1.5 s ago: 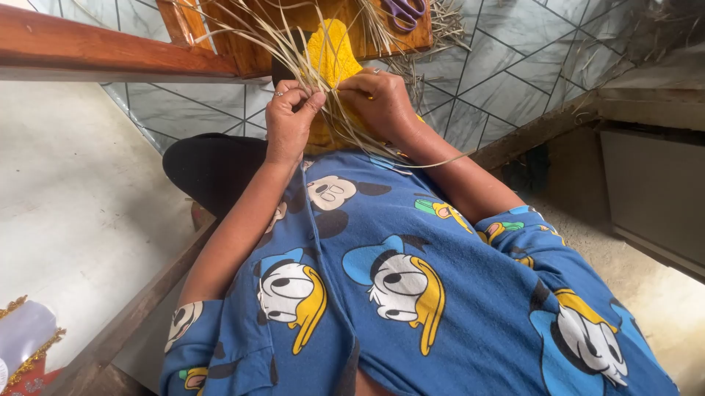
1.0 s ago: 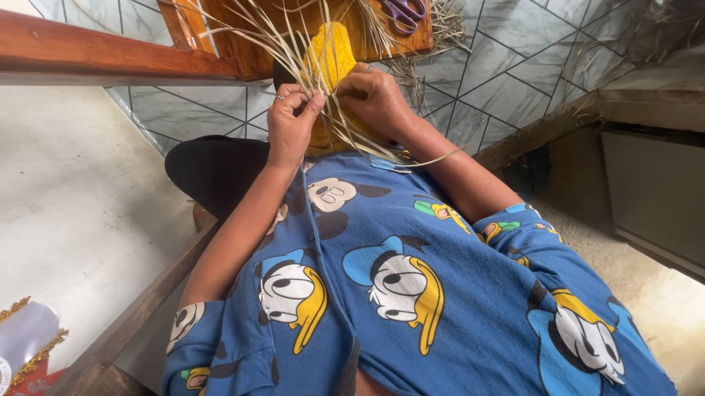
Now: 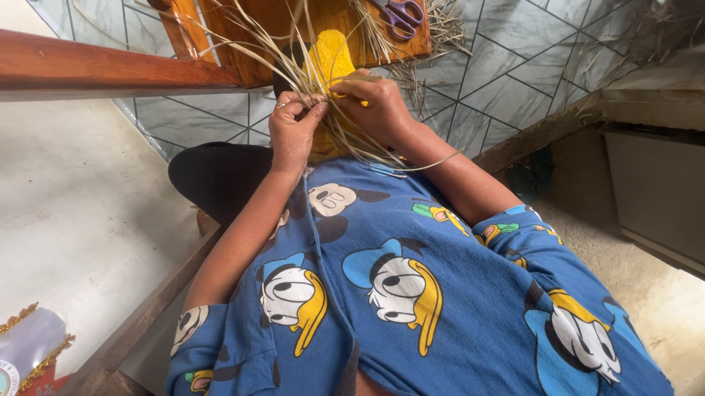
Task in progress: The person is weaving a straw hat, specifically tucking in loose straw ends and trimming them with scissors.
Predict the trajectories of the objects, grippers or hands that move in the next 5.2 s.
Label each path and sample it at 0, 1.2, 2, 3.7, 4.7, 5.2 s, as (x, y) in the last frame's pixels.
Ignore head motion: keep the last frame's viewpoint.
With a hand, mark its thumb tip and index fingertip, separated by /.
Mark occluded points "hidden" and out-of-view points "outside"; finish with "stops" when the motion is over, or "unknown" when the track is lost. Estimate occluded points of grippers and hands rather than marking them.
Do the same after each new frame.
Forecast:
straw weaving with loose ends: (322, 99) (319, 112) (314, 111) (309, 120) stops
purple-handled scissors: (399, 13) (385, 7) (394, 15) (390, 9) (373, 37) (367, 138)
single straw strand: hidden hidden hidden hidden (335, 53) (311, 91)
left hand: (325, 103)/(320, 111) (355, 145)/(349, 109) (350, 138)/(340, 89) unknown
right hand: (336, 96)/(333, 90) (393, 19)/(398, 33) (419, 47)/(416, 52) (363, 37)/(374, 36) (363, 55)/(353, 53) (320, 78)/(343, 121)

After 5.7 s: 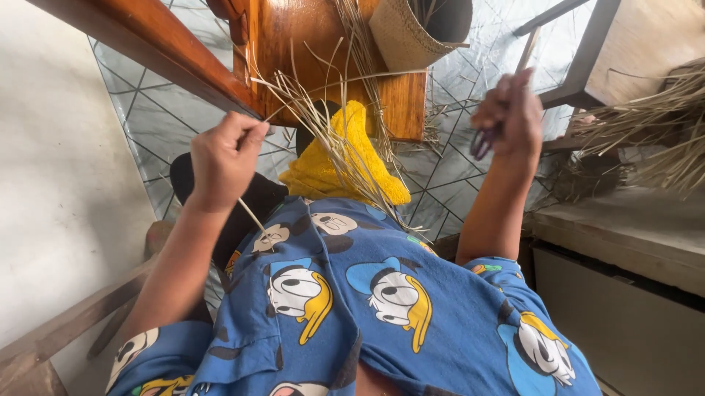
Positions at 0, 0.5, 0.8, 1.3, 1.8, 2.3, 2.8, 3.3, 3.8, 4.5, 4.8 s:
purple-handled scissors: (489, 130) (398, 182) (468, 127) (371, 130) (428, 152) (397, 172) (397, 162) (423, 161) (456, 144) (454, 128) (421, 126)
single straw strand: (363, 79) (376, 126) (370, 113) (354, 127) (378, 105) (363, 132) (359, 94) (367, 128) (322, 100) (365, 122) (305, 136)
left hand: (268, 127)/(263, 137) (331, 143)/(334, 147) (275, 142)/(282, 151) (336, 124)/(337, 131) (363, 126)/(365, 137) (347, 130)/(346, 146) (318, 126)/(320, 128) (326, 148)/(327, 153) (294, 126)/(288, 134) (281, 155)/(271, 165) (266, 156)/(267, 157)
right hand: (516, 78)/(491, 107) (372, 120)/(379, 148) (479, 71)/(474, 100) (359, 137)/(370, 137) (405, 101)/(398, 107) (386, 115)/(383, 145) (390, 113)/(387, 129) (410, 98)/(411, 125) (463, 97)/(459, 116) (463, 69)/(461, 99) (412, 102)/(410, 112)

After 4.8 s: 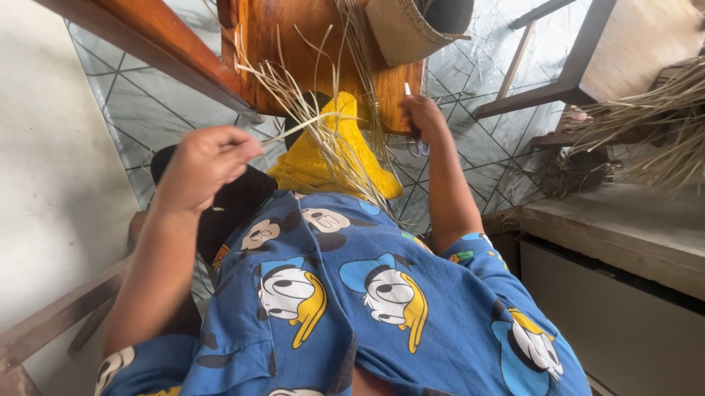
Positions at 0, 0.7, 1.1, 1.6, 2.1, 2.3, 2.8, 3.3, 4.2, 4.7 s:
purple-handled scissors: (415, 119) (396, 103) stops
single straw strand: (297, 128) (341, 139) (349, 155) (325, 142) (342, 153) (397, 102) (342, 115) hidden hidden hidden
left hand: (257, 149)/(257, 150) (329, 138)/(329, 140) (352, 144)/(349, 166) (305, 61)/(317, 73) (288, 41)/(291, 32) (328, 89)/(285, 36) (341, 145)/(322, 153) (328, 143)/(324, 148) (323, 146)/(321, 147) (320, 143)/(321, 141)
right hand: (407, 94)/(404, 104) (365, 126)/(355, 120) (352, 151)/(350, 150) (375, 237)/(370, 233) (405, 206)/(385, 191) (399, 163)/(392, 160) (350, 132)/(349, 133) (337, 138)/(331, 131) (331, 143)/(335, 140) (336, 141)/(335, 139)

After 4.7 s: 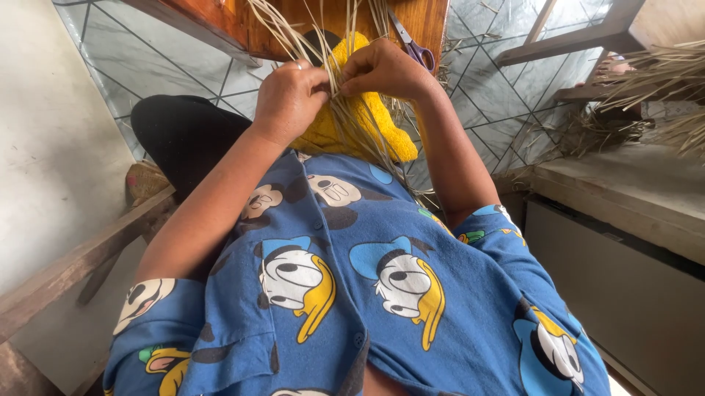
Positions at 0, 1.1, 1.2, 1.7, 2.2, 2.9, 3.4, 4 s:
left hand: (325, 93)/(326, 90) (338, 96)/(339, 94) (338, 97)/(339, 95) (337, 97)/(335, 98) (342, 97)/(338, 102) (336, 94)/(336, 97) (341, 94)/(342, 95) (333, 96)/(324, 108)
right hand: (344, 91)/(342, 89) (346, 90)/(350, 88) (347, 91)/(349, 87) (355, 88)/(349, 84) (349, 86)/(355, 95) (425, 37)/(416, 26) (351, 83)/(358, 79) (346, 88)/(355, 88)

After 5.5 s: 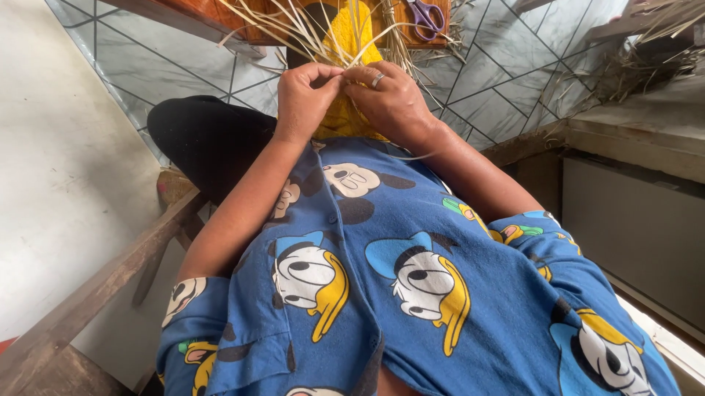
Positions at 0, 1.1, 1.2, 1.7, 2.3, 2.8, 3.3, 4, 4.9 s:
left hand: (343, 77)/(347, 75) (345, 82)/(348, 81) (349, 82)/(346, 89) (348, 81)/(347, 82) (350, 79)/(348, 78) (343, 80)/(340, 95) (341, 81)/(341, 97) (346, 80)/(338, 92) (351, 80)/(348, 83)
right hand: (355, 84)/(344, 85) (359, 85)/(357, 89) (358, 81)/(360, 86) (347, 73)/(342, 66) (351, 71)/(345, 66) (349, 81)/(357, 79) (360, 76)/(363, 80) (354, 82)/(358, 84) (349, 75)/(349, 65)

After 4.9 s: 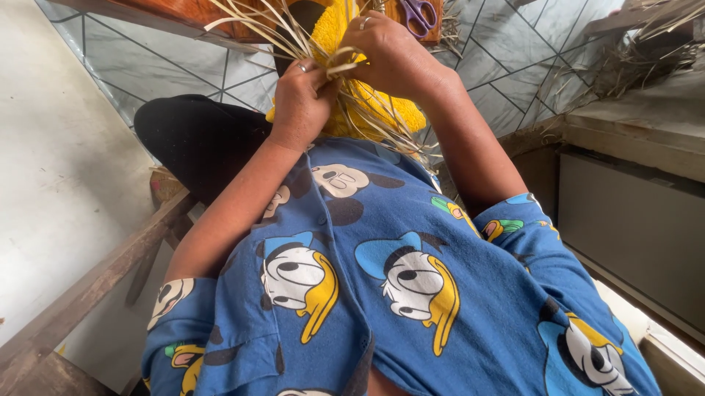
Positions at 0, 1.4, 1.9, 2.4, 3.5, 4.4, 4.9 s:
left hand: (341, 76)/(337, 80) (338, 72)/(326, 86) (340, 70)/(324, 86) (339, 80)/(340, 73) (344, 73)/(334, 84) (346, 70)/(332, 83) (345, 70)/(331, 79)
right hand: (338, 71)/(338, 61) (345, 62)/(340, 47) (344, 71)/(367, 71) (345, 91)/(362, 91) (344, 77)/(348, 74) (332, 63)/(336, 60) (350, 56)/(359, 60)

